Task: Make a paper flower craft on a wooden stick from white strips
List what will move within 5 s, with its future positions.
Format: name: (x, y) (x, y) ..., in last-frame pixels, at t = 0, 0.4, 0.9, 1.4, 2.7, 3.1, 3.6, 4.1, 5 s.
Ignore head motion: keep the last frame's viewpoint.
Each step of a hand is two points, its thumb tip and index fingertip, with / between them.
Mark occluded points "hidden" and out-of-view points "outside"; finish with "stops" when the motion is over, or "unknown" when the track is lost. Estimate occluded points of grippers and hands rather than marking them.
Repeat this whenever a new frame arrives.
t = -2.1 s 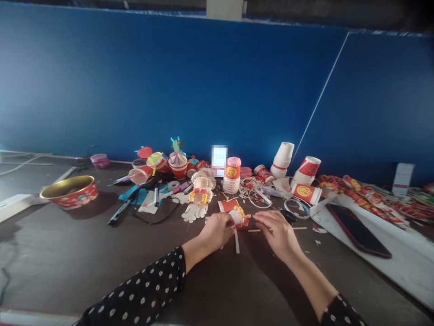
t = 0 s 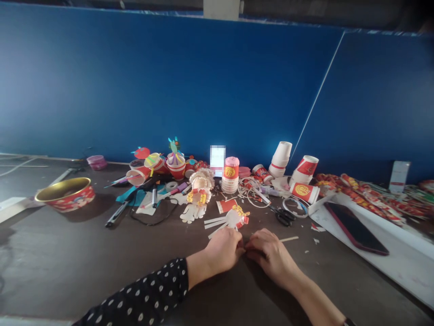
thin wooden stick: (268, 243) (273, 250) (272, 249) (273, 251) (275, 254) (275, 252) (274, 248) stops
left hand: (241, 251)/(241, 251) (241, 250)/(244, 253) (238, 249)/(241, 254) (236, 250)/(243, 253) (241, 249)/(240, 254) (239, 248)/(237, 255) (235, 243)/(238, 248) (237, 243)/(237, 248) (230, 238)/(238, 241)
right hand: (249, 250)/(247, 253) (245, 251)/(246, 256) (248, 251)/(245, 255) (249, 251)/(245, 253) (251, 258)/(247, 265) (249, 259)/(245, 261) (247, 254)/(243, 255) (247, 249)/(242, 249) (254, 254)/(241, 245)

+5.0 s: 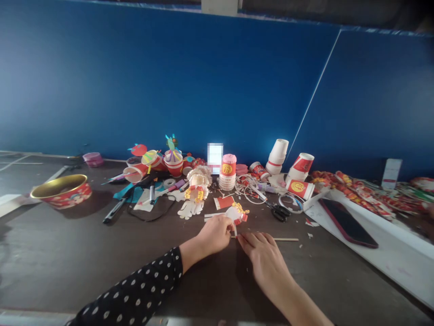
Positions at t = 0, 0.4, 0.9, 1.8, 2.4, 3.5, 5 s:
thin wooden stick: (266, 238) (265, 237) (265, 235) (262, 231) (260, 229) (261, 228) (260, 224)
left hand: (225, 232)/(234, 235) (228, 233)/(235, 235) (235, 233)/(236, 237) (234, 232)/(236, 235) (225, 229)/(233, 228) (228, 226)/(233, 228) (234, 223)/(233, 226)
right hand: (248, 247)/(236, 239) (248, 243)/(235, 233) (247, 242)/(238, 234) (248, 245)/(239, 233) (246, 243)/(237, 230) (245, 237)/(237, 229) (243, 234)/(235, 223)

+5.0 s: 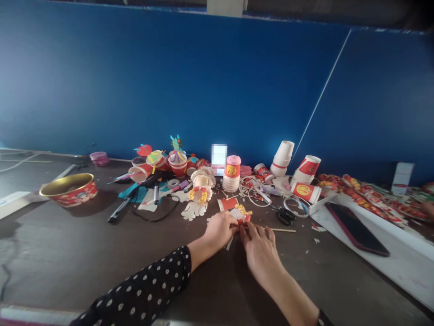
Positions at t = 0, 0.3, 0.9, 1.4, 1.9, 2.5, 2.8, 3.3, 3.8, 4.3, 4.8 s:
thin wooden stick: (266, 228) (265, 228) (273, 229) (276, 228) (276, 228) (276, 228) (276, 228) (276, 227) (275, 232) (271, 238) (269, 237)
left hand: (239, 226)/(238, 229) (238, 224)/(237, 229) (236, 225)/(238, 228) (234, 225)/(236, 229) (235, 225)/(236, 227) (234, 225)/(239, 227) (235, 222)/(235, 226) (233, 232)/(238, 228) (237, 238)/(237, 239) (239, 239)/(239, 235) (239, 242)/(239, 242)
right hand: (249, 238)/(240, 226) (253, 235)/(241, 227) (261, 230)/(252, 233) (243, 222)/(234, 221) (245, 223)/(239, 226) (243, 222)/(234, 224) (243, 221)/(234, 215) (264, 229)/(259, 221) (258, 228)/(257, 233) (251, 234)/(249, 239) (251, 234)/(249, 240)

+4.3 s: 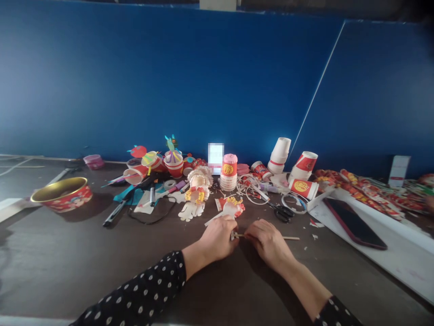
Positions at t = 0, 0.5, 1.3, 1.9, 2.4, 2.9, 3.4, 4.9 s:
left hand: (236, 239)/(236, 235) (236, 242)/(236, 243) (233, 238)/(236, 242) (232, 239)/(236, 242) (236, 239)/(234, 243) (235, 238)/(234, 244) (235, 236)/(233, 243) (234, 234)/(234, 240)
right hand: (248, 234)/(246, 239) (248, 234)/(246, 240) (243, 243)/(238, 244) (242, 242)/(242, 250) (243, 244)/(239, 248) (246, 250)/(238, 249) (246, 247)/(238, 246) (245, 248)/(236, 239)

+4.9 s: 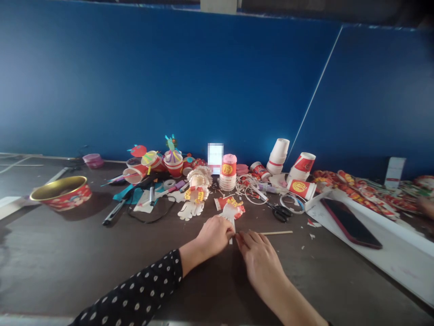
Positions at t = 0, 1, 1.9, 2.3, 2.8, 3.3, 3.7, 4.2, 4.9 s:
thin wooden stick: (262, 234) (262, 234) (267, 244) (261, 235) (262, 237) (260, 240) (259, 243) stops
left hand: (233, 232)/(232, 239) (237, 233)/(235, 240) (235, 241)/(233, 242) (235, 243)/(236, 247) (233, 245)/(236, 248) (227, 248)/(230, 251) (231, 249)/(231, 248) (230, 247)/(232, 249) (228, 245)/(232, 250)
right hand: (243, 246)/(235, 237) (246, 239)/(236, 235) (245, 240)/(237, 243) (246, 242)/(241, 246) (240, 245)/(239, 251) (239, 243)/(237, 250) (240, 244)/(236, 250) (245, 244)/(236, 248) (238, 249)/(235, 254)

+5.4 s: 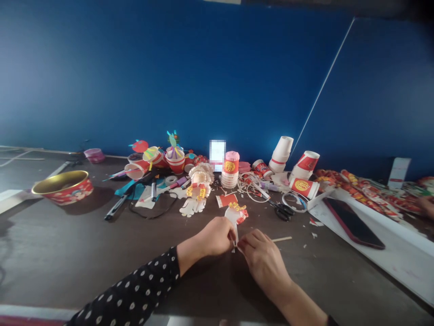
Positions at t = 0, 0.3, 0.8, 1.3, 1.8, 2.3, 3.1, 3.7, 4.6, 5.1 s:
thin wooden stick: (262, 242) (262, 243) (263, 244) (262, 242) (260, 240) (260, 239) (260, 238) (260, 237) (260, 233) (259, 231)
left hand: (230, 242)/(238, 246) (233, 245)/(237, 247) (233, 243)/(236, 247) (232, 240)/(236, 245) (228, 232)/(235, 237) (237, 241)/(235, 243) (234, 239)/(237, 243) (235, 235)/(236, 236) (236, 239)/(235, 235) (234, 230)/(235, 231)
right hand: (240, 245)/(239, 253) (243, 242)/(240, 250) (244, 243)/(240, 249) (243, 249)/(239, 252) (241, 246)/(237, 244) (244, 243)/(237, 244) (248, 253)/(236, 242) (245, 244)/(236, 239) (247, 245)/(237, 236) (244, 237)/(237, 233)

